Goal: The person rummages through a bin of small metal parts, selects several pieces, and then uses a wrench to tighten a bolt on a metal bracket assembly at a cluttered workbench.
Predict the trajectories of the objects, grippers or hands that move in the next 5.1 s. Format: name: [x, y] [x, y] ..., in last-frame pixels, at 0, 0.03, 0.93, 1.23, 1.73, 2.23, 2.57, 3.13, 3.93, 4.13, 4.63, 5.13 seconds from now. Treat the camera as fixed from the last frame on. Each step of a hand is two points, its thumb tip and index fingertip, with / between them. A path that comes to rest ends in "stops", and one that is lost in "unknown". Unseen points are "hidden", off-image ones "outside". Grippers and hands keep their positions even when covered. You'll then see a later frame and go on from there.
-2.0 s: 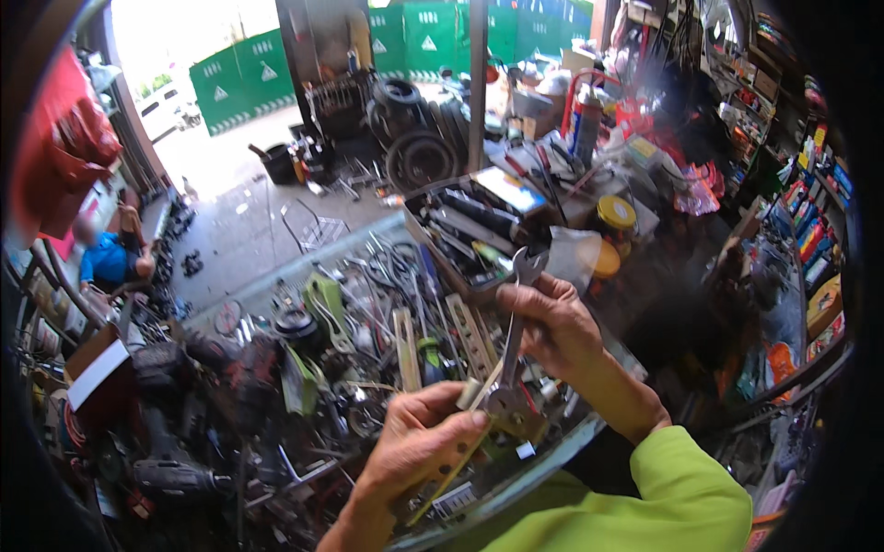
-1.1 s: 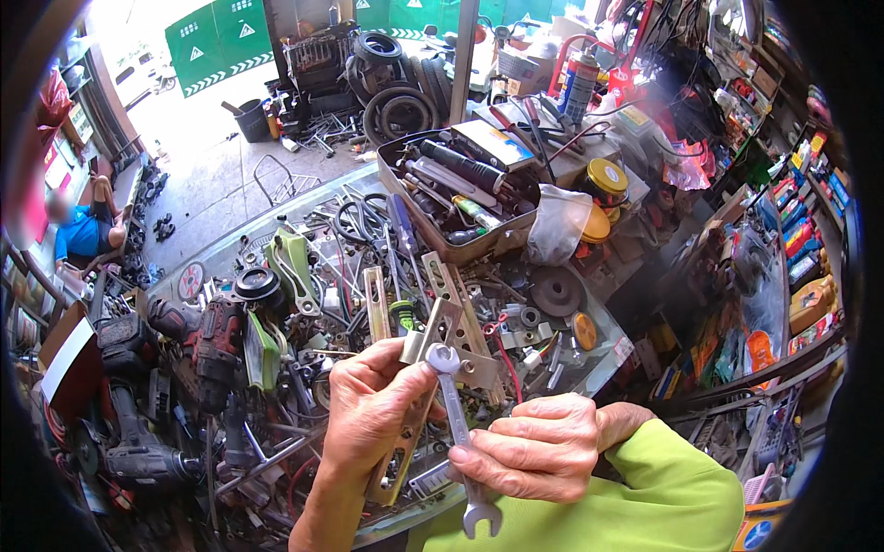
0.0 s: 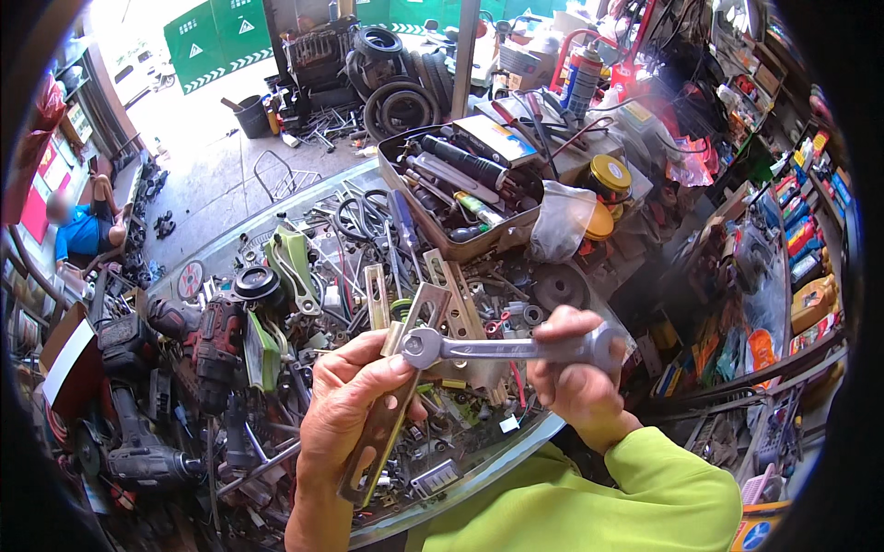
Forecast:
silver open-end wrench: [508, 349] [507, 357] [462, 314] [507, 319] [470, 417] [457, 451] [464, 293] [492, 357] [446, 432] [452, 431] [528, 303] [514, 308]
perforated metal bar with bolted bracket: [396, 391] [396, 389] [434, 442] [418, 410] [394, 398] [427, 394] [428, 426] [381, 388] [406, 391] [433, 382] [401, 390] [412, 405]
left hand: [411, 362]/[423, 338] [408, 360]/[421, 336] [475, 410]/[478, 377] [437, 385]/[445, 354] [404, 361]/[420, 338] [447, 378]/[443, 353] [456, 392]/[457, 359] [400, 365]/[403, 322] [433, 372]/[429, 343] [439, 388]/[438, 348] [420, 373]/[418, 334] [430, 385]/[439, 350]
right hand: [563, 366]/[542, 326] [553, 387]/[538, 339] [421, 281]/[438, 279] [546, 265]/[544, 273] [479, 486]/[486, 454] [453, 497]/[456, 485] [450, 242]/[452, 254] [543, 375]/[526, 336] [459, 482]/[436, 471] [443, 459]/[441, 443] [570, 242]/[568, 272] [580, 229]/[558, 267]

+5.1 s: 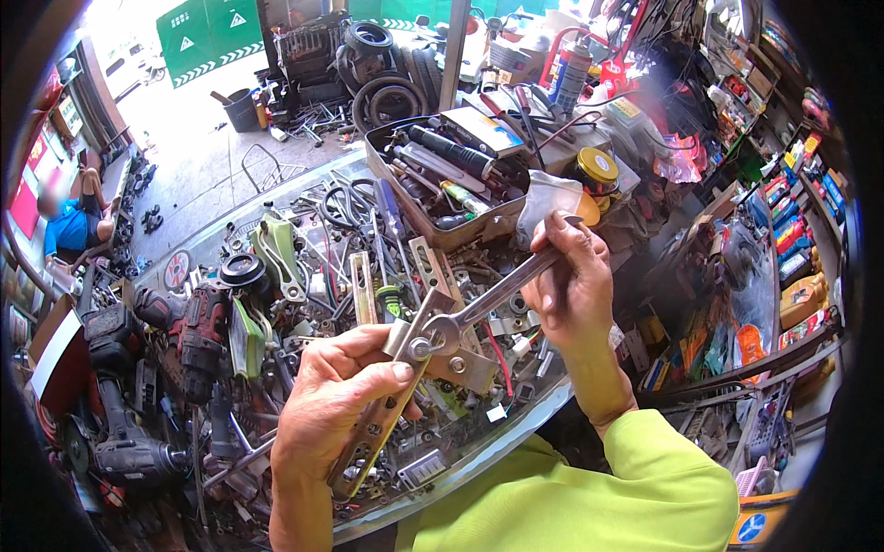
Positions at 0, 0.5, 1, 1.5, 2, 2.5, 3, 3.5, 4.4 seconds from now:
silver open-end wrench: [497, 293] [489, 294] [471, 330] [415, 411] [440, 281] [499, 322] [491, 303] [480, 301] [422, 381]
perforated metal bar with bolted bracket: [395, 391] [406, 402] [374, 370] [391, 374] [423, 368] [378, 372] [395, 389] [385, 383] [375, 360]
left hand: [413, 369]/[422, 336] [430, 383]/[436, 346] [376, 339]/[388, 308] [403, 340]/[398, 311] [435, 378]/[437, 345] [391, 348]/[394, 312] [416, 368]/[419, 334] [399, 353]/[412, 327] [379, 336]/[385, 300]
right hand: [562, 213]/[541, 251] [520, 204]/[510, 237] [540, 349]/[533, 313] [427, 483]/[410, 469] [406, 242]/[422, 236] [533, 254]/[535, 276] [544, 232]/[532, 253] [528, 251]/[517, 257] [452, 447]/[435, 433]

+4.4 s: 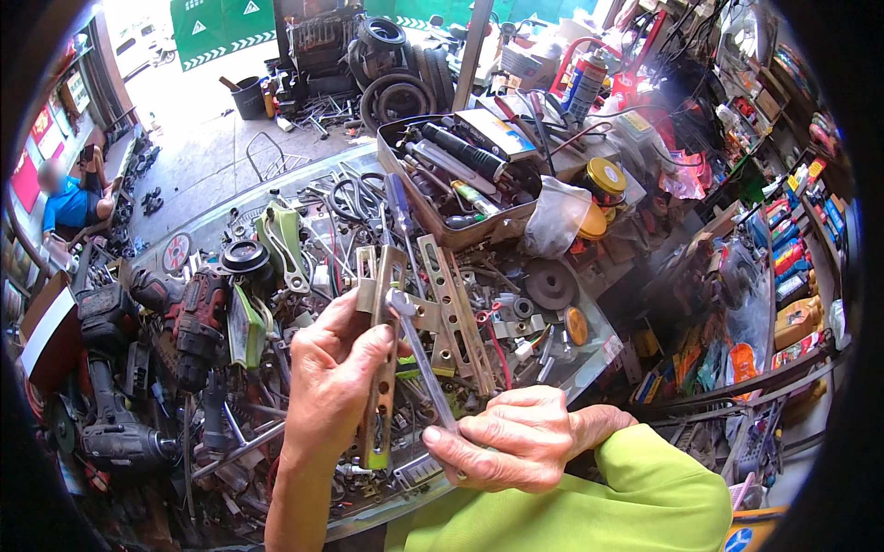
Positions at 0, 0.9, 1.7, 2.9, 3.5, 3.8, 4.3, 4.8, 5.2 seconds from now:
silver open-end wrench: [430, 379] [407, 393] [456, 359] [493, 307] [507, 279] [477, 291] [506, 272] [531, 255] [499, 282]
perforated metal bar with bolted bracket: [383, 356] [407, 332] [378, 368] [402, 354] [395, 349] [383, 340] [367, 341] [381, 346] [414, 361]
left hand: [388, 331]/[396, 295] [425, 353]/[416, 296] [383, 348]/[375, 288] [399, 321]/[395, 286] [362, 319]/[397, 304] [340, 308]/[407, 330] [326, 299]/[385, 311] [350, 305]/[388, 313] [385, 317]/[431, 317]
right hand: [455, 448]/[441, 433] [374, 463]/[381, 435] [441, 397]/[459, 373] [443, 310]/[440, 329] [473, 265]/[469, 302] [496, 241]/[465, 278] [480, 275]/[485, 278] [585, 218]/[567, 230] [541, 237]/[523, 255]

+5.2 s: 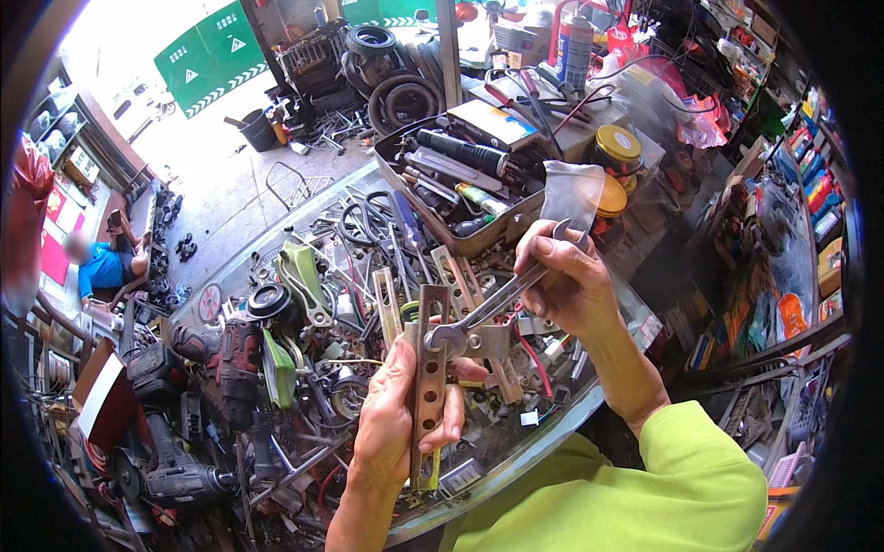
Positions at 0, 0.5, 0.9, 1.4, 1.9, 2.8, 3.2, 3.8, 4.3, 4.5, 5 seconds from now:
silver open-end wrench: [506, 293] [515, 297] [496, 296] [490, 303] [492, 306] [472, 309] [481, 295] [555, 227] [513, 239] [515, 250] [518, 253]
perforated metal bar with bolted bracket: [431, 384] [450, 394] [433, 392] [427, 397] [429, 398] [419, 397] [411, 389] [334, 380] [350, 405] [364, 409] [352, 397]
left hand: [397, 345]/[443, 338] [423, 353]/[472, 361] [395, 355]/[441, 357] [390, 347]/[456, 357] [402, 347]/[454, 343] [381, 349]/[433, 338] [368, 346]/[423, 345] [295, 346]/[337, 327] [305, 377]/[355, 378] [340, 395]/[366, 375] [318, 391]/[352, 362]
right hand: [543, 238]/[527, 260] [547, 238]/[531, 263] [533, 243]/[512, 265] [521, 250]/[503, 272] [519, 253]/[502, 275] [509, 252]/[486, 277] [526, 233]/[500, 274] [584, 178]/[564, 217] [532, 203]/[525, 226] [529, 212]/[529, 225] [533, 222]/[554, 211]

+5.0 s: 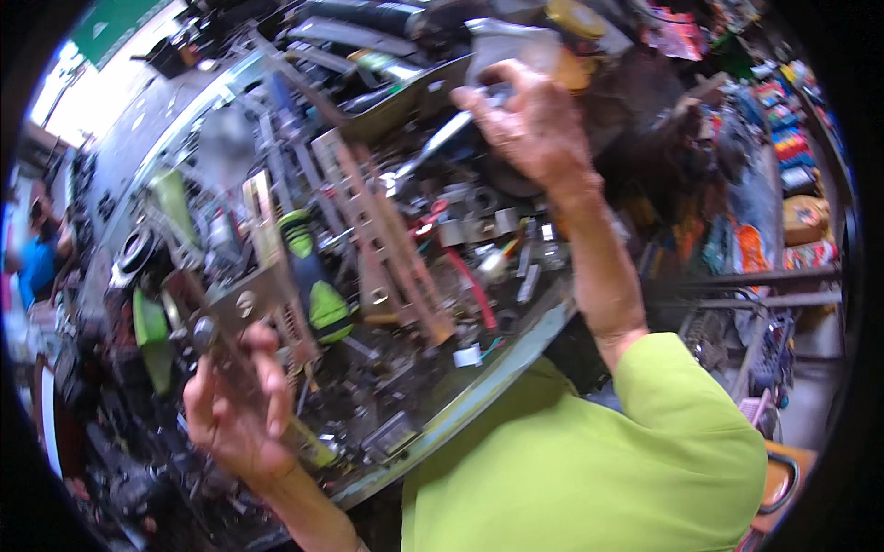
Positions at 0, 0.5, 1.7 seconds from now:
second perforated metal bracket bar: [384, 237] [384, 237] [357, 222]
right hand: [462, 94]/[491, 85] [389, 281]/[384, 172] [348, 236]/[351, 143]

